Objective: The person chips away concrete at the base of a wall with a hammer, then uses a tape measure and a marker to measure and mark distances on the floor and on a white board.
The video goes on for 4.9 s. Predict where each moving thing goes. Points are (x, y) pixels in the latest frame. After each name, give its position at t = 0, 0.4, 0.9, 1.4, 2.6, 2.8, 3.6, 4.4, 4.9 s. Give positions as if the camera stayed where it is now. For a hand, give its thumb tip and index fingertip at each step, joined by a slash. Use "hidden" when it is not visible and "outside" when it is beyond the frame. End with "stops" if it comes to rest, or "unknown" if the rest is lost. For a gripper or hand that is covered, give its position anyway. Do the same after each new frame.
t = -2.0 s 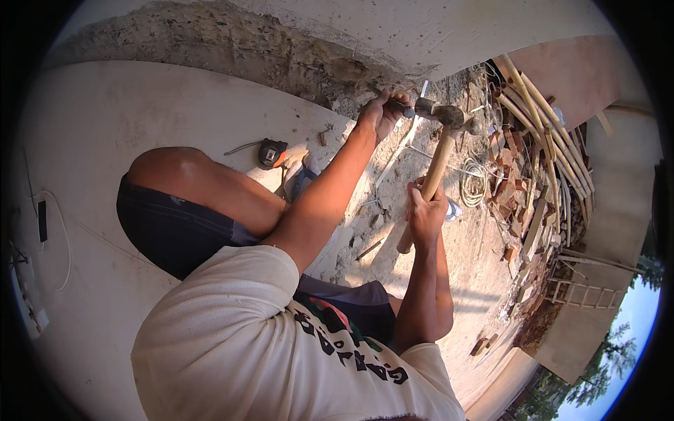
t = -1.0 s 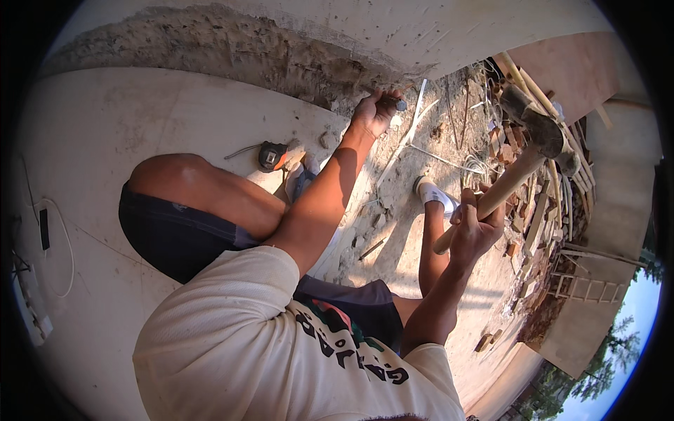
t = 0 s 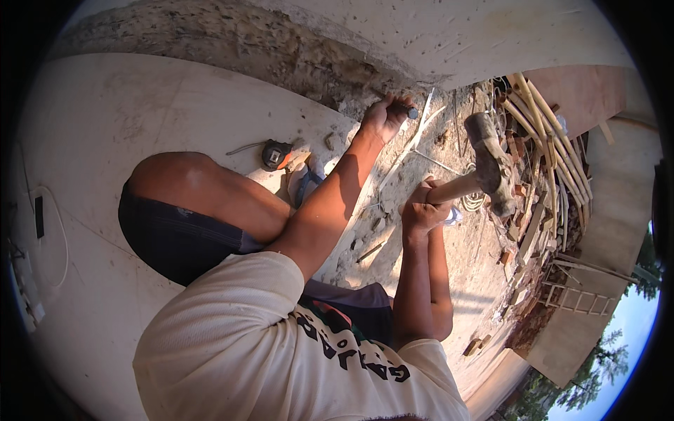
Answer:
ball-peen hammer with wooden handle: (463, 185) (558, 214) (430, 167) (489, 193) (422, 154) (470, 153) (556, 192) (445, 155) (430, 191)
steel chisel: (402, 109) (390, 109) (384, 110) (388, 118) (393, 105) (390, 100) (392, 101) (391, 95) (389, 96)
right hand: (427, 183)/(435, 181) (507, 196)/(516, 194) (413, 194)/(419, 185) (448, 204)/(457, 198) (421, 176)/(428, 170) (445, 179)/(453, 171) (505, 174)/(511, 174) (421, 170)/(425, 168) (410, 204)/(415, 202)

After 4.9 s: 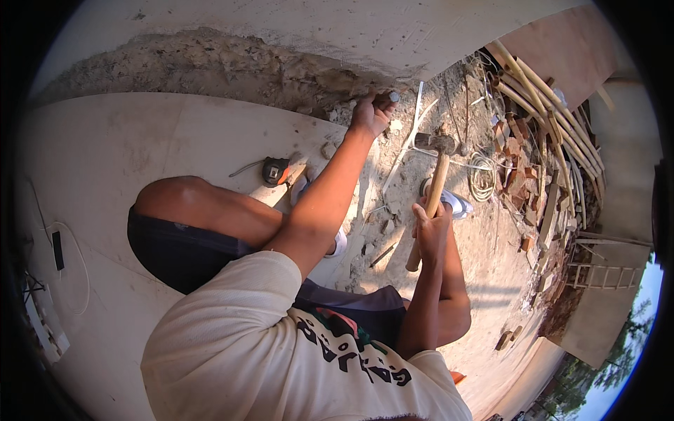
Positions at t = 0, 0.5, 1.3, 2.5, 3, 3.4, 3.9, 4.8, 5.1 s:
ball-peen hammer with wooden handle: (436, 189) (436, 217) (424, 213) (404, 191) (413, 216) (420, 195) stops
steel chisel: (384, 100) (383, 118) (391, 139) (374, 120) (402, 149) (418, 173) (419, 188) (428, 186) (429, 189)
left hand: (371, 90)/(381, 91) (374, 103)/(381, 110) (396, 134)/(397, 141) (375, 110)/(380, 116) (413, 157)/(407, 158) (421, 173)/(409, 172) (310, 100)/(286, 92) (361, 118)/(339, 105) (406, 138)/(394, 134)
right hand: (417, 205)/(422, 202) (417, 225)/(421, 225) (408, 220)/(411, 220) (386, 204)/(391, 202) (400, 222)/(408, 219) (397, 197)/(396, 191) (409, 197)/(405, 200) (415, 197)/(414, 198) (417, 200)/(415, 203)

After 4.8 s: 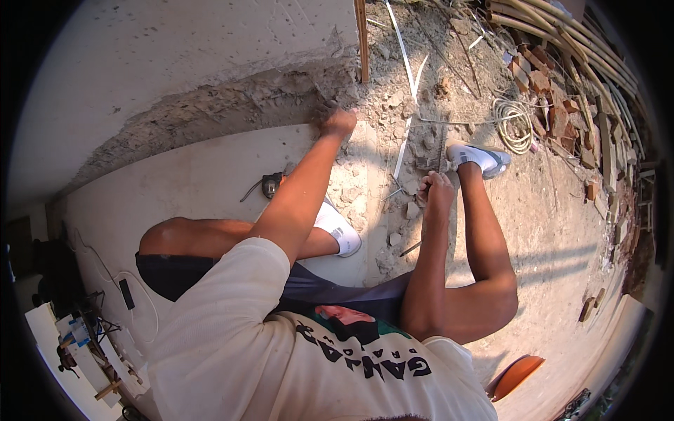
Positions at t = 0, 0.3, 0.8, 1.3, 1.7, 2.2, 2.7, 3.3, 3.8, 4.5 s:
ball-peen hammer with wooden handle: (434, 163) (434, 163) (434, 163) (434, 163) (434, 163) (434, 163) (434, 163) (434, 163) (434, 163) (441, 192)
steel chisel: (441, 158) (443, 161) (435, 159) (446, 161) (447, 162) (432, 162) (420, 166) (412, 178) stops
orange and black tape measure: (272, 185) (272, 185) (272, 185) (272, 185) (272, 185) (281, 184) (291, 182) (318, 178) (263, 168) (231, 199)
left hand: (358, 109)/(334, 105) (404, 114)/(396, 114) (334, 131)/(302, 128) (416, 175)/(398, 150) (358, 156)/(325, 144) (388, 172)/(378, 156) (291, 198)/(298, 164) (339, 180)/(343, 146) (288, 172)/(299, 151) (250, 196)/(241, 186)
right hand: (433, 174)/(432, 176) (434, 177)/(433, 181) (429, 176)/(427, 179) (439, 178)/(437, 181) (440, 174)/(438, 176) (429, 180)/(427, 184) (412, 188)/(422, 183) (354, 159)/(345, 157) (310, 160)/(310, 159) (435, 211)/(449, 203)

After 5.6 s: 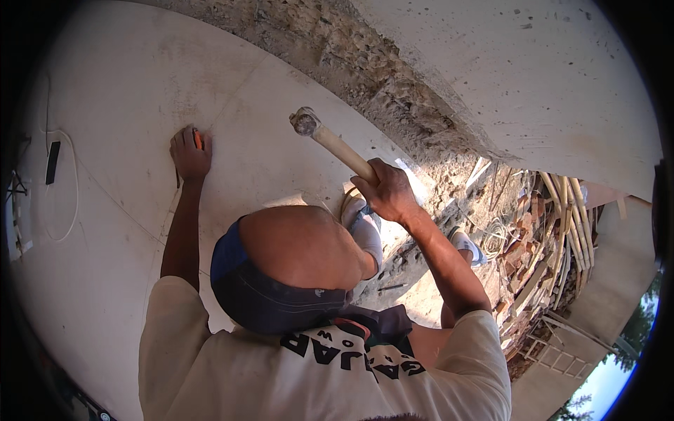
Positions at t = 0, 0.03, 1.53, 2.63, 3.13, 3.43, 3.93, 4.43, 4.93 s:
ball-peen hammer with wooden handle: (339, 149) (330, 148) (389, 132) (441, 210) (444, 227) (437, 226) stops
orange and black tape measure: (196, 141) (195, 141) (199, 141) (196, 138) (272, 131) (328, 142) (374, 164) (348, 128) (422, 223)
left hand: (206, 135)/(190, 125) (206, 135)/(190, 125) (206, 134)/(192, 126) (203, 131)/(192, 126) (287, 130)/(277, 128) (343, 150)/(335, 146) (383, 179)/(379, 166) (371, 150)/(360, 127) (428, 240)/(421, 223)
right hand: (358, 181)/(371, 173) (354, 180)/(365, 168) (398, 146)/(413, 150) (441, 225)/(444, 234) (438, 241)/(441, 248) (431, 222)/(440, 220) (405, 205)/(406, 194) (470, 228)/(468, 217) (493, 256)/(492, 244)

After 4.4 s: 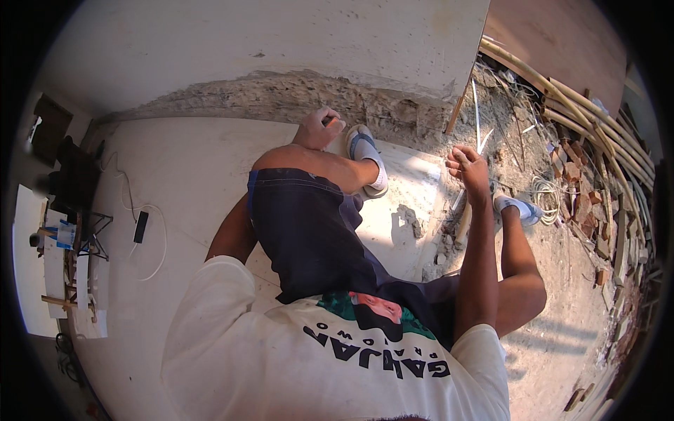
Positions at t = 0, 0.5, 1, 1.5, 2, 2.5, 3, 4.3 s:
orange and black tape measure: (326, 121) (398, 150) (332, 123) (352, 165) (362, 176) (325, 190) (268, 203) (268, 212)
left hand: (343, 125)/(337, 121) (411, 161)/(406, 158) (348, 126)/(345, 126) (367, 172)/(366, 168) (374, 181)/(367, 166) (335, 191)/(330, 192) (274, 199)/(272, 206) (272, 205)/(270, 213)
right hand: (456, 150)/(454, 147) (486, 154)/(483, 150) (365, 222)/(371, 204) (442, 186)/(447, 181) (376, 173)/(372, 179) (399, 150)/(398, 154) (389, 142)/(384, 145) (403, 162)/(400, 164)

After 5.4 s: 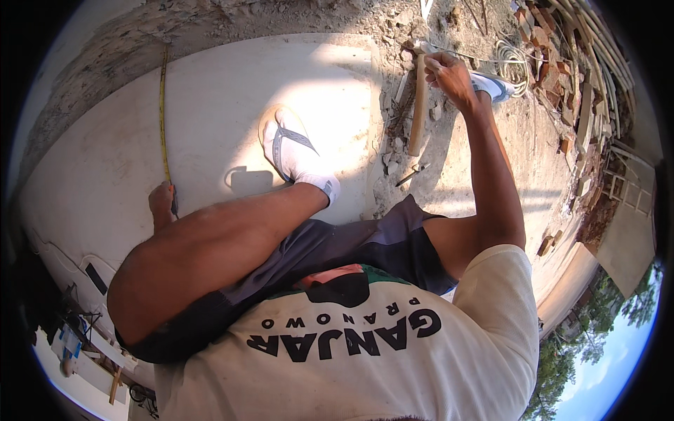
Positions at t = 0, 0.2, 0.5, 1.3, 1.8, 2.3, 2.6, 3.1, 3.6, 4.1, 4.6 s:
orange and black tape measure: (170, 197) (169, 195) (178, 190) (177, 187) (184, 194) stops
thin black marker: (410, 177) (410, 177) (410, 173) (437, 157) (421, 61) (238, 30) (190, 49) (186, 51) stops
left hand: (169, 184)/(166, 187) (171, 179)/(168, 181) (175, 180)/(173, 183) (177, 180)/(174, 185) (181, 186)/(183, 191) stops
right hand: (427, 59)/(424, 63) (439, 126)/(449, 132) (408, 166)/(420, 176) (434, 146)/(439, 152) (420, 59)/(417, 63) (223, 38)/(227, 33) (180, 57)/(183, 52) (174, 62)/(178, 57) stops

